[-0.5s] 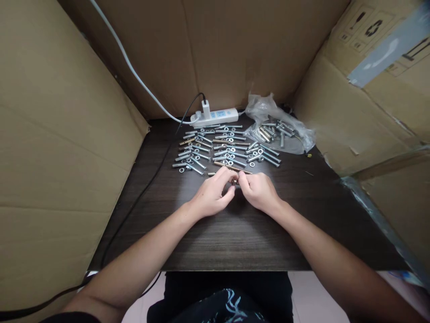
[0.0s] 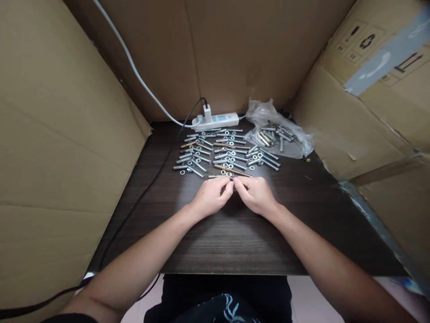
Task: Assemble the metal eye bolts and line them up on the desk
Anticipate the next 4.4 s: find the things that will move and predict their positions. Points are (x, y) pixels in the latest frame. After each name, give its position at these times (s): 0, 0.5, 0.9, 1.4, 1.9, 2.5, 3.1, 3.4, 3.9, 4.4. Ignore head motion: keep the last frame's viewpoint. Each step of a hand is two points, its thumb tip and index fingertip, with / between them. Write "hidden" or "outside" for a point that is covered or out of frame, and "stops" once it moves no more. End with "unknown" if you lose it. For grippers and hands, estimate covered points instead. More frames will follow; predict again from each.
metal bolt: (238, 183) (239, 186) (240, 183) (239, 185) (239, 184) (236, 183) (238, 184) (252, 181) (272, 172) (272, 169)
left hand: (232, 184)/(226, 194) (226, 179)/(227, 186) (231, 182)/(230, 187) (229, 180)/(226, 191) (230, 181)/(230, 187) (227, 174)/(225, 184) (232, 178)/(227, 187) (227, 175)/(224, 182) (250, 169)/(246, 170) (249, 170)/(247, 170)
right hand: (235, 181)/(241, 195) (232, 189)/(241, 195) (234, 186)/(241, 192) (233, 188)/(239, 194) (234, 186)/(239, 192) (233, 187)/(235, 189) (231, 185)/(230, 183) (246, 183)/(249, 184) (274, 174)/(273, 176) (275, 172)/(271, 171)

